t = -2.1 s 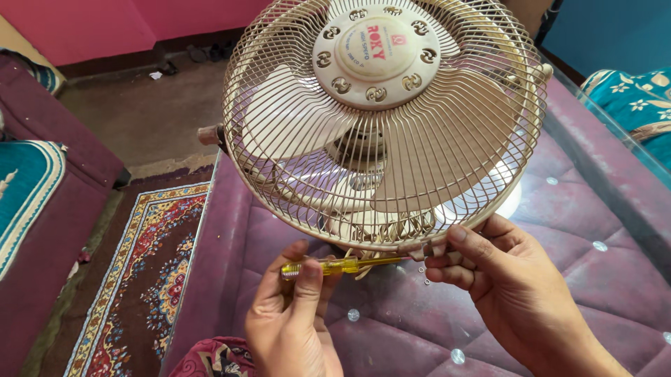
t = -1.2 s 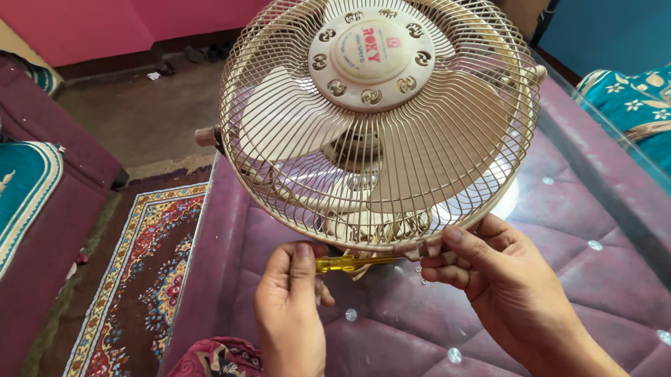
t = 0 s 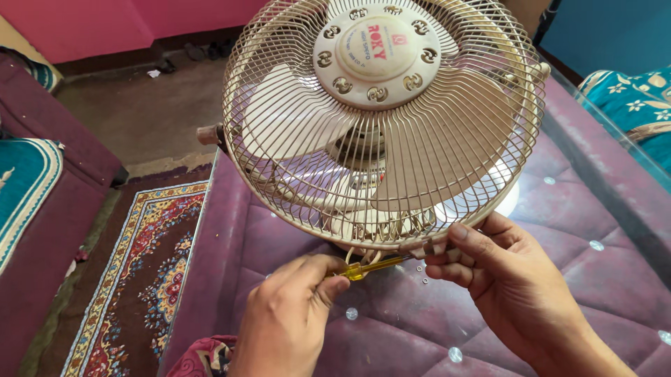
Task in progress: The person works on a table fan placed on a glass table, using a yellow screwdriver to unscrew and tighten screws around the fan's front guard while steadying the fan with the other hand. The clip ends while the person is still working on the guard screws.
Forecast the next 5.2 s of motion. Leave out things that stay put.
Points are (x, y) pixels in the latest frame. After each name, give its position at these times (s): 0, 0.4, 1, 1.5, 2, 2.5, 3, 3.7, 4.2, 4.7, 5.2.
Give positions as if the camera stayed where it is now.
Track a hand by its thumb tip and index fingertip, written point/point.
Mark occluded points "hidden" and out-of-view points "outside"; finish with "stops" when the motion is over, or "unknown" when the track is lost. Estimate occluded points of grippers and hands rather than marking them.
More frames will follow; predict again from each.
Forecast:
left hand: (344, 283)/(339, 269) (338, 279)/(336, 254) (345, 273)/(347, 245) (356, 275)/(346, 267) (358, 276)/(348, 255) (343, 276)/(345, 247) (361, 274)/(353, 265) (353, 284)/(345, 276) (358, 279)/(348, 253) (356, 273)/(353, 247) (361, 278)/(343, 277)

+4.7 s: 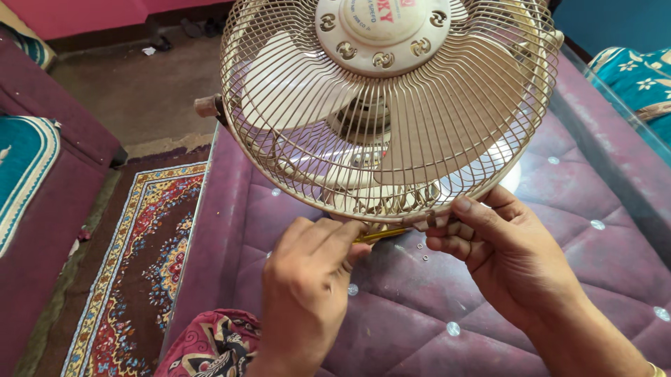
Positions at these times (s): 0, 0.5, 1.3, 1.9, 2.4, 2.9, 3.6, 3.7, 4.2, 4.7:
cream table fan: (383, 98) (383, 98) (382, 99) (382, 100) (381, 100) (382, 102) (382, 100) (382, 101) (389, 99) (381, 115)
yellow screwdriver: (362, 238) (358, 240) (354, 238) (362, 248) (358, 243) (383, 278) (399, 256) (402, 254) (436, 254) (455, 238)
left hand: (358, 247)/(355, 222) (362, 253)/(345, 252) (362, 251)/(351, 226) (346, 255)/(344, 222) (355, 257)/(353, 241) (371, 255)/(371, 237) (392, 257)/(379, 239) (394, 258)/(377, 237) (309, 155)/(290, 138) (399, 66)/(359, 25)
right hand: (465, 199)/(451, 198) (466, 201)/(450, 198) (465, 203)/(449, 196) (465, 202)/(451, 198) (466, 201)/(449, 198) (462, 204)/(442, 204) (451, 225)/(431, 251) (443, 241)/(424, 248) (445, 238)/(427, 249) (473, 214)/(450, 229)

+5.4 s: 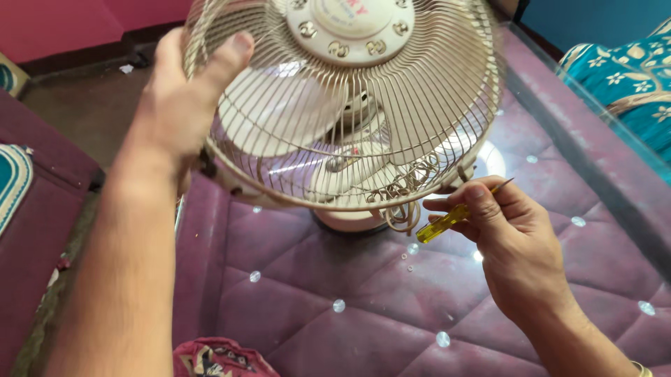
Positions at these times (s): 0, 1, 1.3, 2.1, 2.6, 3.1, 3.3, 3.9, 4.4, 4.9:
cream table fan: (344, 99) (299, 118) (288, 119) (291, 118) (283, 116) (289, 115) (288, 114) (280, 108) (311, 114) (302, 116)
yellow screwdriver: (459, 214) (468, 222) (473, 226) (471, 200) (456, 201) (447, 190) (451, 192) (449, 188) (454, 195) (449, 200)
left hand: (241, 51)/(208, 29) (456, 127)/(449, 129) (452, 122)/(448, 124) (455, 57)/(430, 40) (441, 78)/(432, 79) (453, 115)/(433, 105) (452, 116)/(435, 107) (454, 110)/(439, 102) (460, 103)/(449, 96) (454, 118)/(448, 112)
right hand: (475, 190)/(452, 199) (463, 203)/(451, 178) (465, 194)/(453, 167) (461, 208)/(452, 175) (452, 208)/(453, 177) (442, 202)/(442, 178) (443, 197)/(446, 174) (447, 195)/(447, 178) (453, 198)/(452, 181) (453, 205)/(449, 191)

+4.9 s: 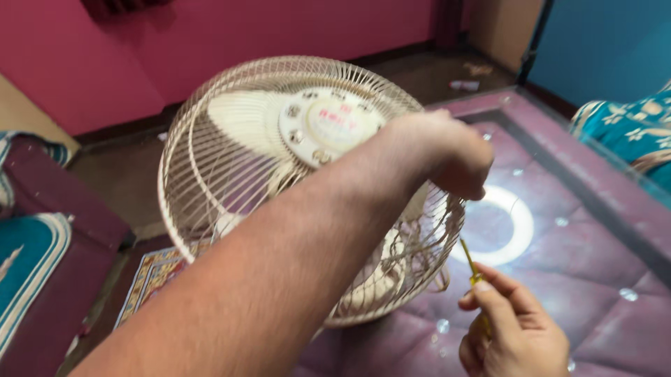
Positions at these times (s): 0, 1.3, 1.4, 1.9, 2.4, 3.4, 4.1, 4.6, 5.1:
cream table fan: (311, 194) (293, 195) (290, 196) (298, 201) (301, 199) (279, 192) (278, 196) hidden hidden
yellow screwdriver: (476, 281) (467, 277) (464, 274) (467, 284) (465, 250) (474, 287) (462, 292) (450, 258) (453, 284)
left hand: (472, 193)/(464, 184) (470, 199)/(463, 197) (469, 200)/(462, 198) (474, 204)/(466, 201) (478, 205)/(468, 201) (470, 207)/(460, 199) (457, 211)/(445, 204) unknown
right hand: (482, 287)/(475, 270) (478, 270)/(459, 255) (475, 273)/(457, 261) (474, 262)/(462, 247) (482, 250)/(477, 236) (478, 265)/(453, 243) (468, 272)/(457, 243) (455, 262)/(447, 246) (459, 265)/(439, 251)

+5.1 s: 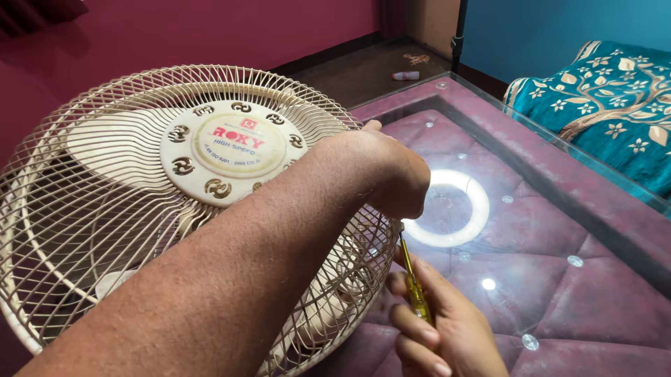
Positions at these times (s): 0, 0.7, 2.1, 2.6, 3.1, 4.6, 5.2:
yellow screwdriver: (413, 285) (424, 291) (411, 281) (403, 285) (404, 294) (405, 290) (402, 264)
right hand: (417, 264)/(396, 251) (434, 267)/(409, 238) (402, 279)/(404, 271) (414, 277)/(411, 272) (417, 272)/(398, 263) (414, 282)/(398, 266) (410, 272)/(399, 278)

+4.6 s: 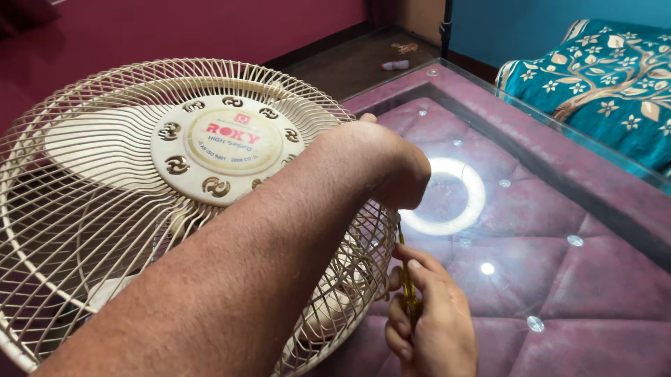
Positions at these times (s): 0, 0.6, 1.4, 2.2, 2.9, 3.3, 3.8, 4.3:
yellow screwdriver: (407, 274) (403, 249) (412, 278) (411, 276) (406, 275) (414, 285) (403, 246) (410, 275)
right hand: (416, 266)/(399, 251) (412, 256)/(401, 264) (424, 272)/(394, 253) (423, 264)/(397, 247) (408, 251)/(390, 239) (415, 250)/(402, 237) (414, 253)/(409, 250) (412, 245)/(400, 241)

